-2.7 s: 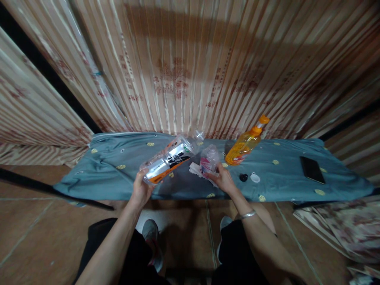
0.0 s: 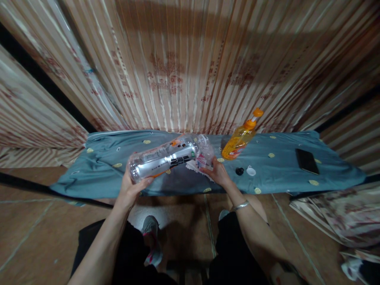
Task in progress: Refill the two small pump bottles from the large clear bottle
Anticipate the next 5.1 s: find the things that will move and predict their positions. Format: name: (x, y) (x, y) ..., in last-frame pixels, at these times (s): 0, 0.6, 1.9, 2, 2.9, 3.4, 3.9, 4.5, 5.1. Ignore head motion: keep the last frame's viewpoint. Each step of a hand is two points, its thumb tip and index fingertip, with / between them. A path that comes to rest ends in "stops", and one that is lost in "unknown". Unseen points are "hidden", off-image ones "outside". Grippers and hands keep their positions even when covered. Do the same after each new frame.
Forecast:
left hand: (152, 177)/(137, 153) (156, 183)/(136, 155) (158, 184)/(137, 158) (158, 183)/(136, 157) (159, 181)/(136, 156) (158, 182)/(134, 157) (162, 183)/(134, 156) stops

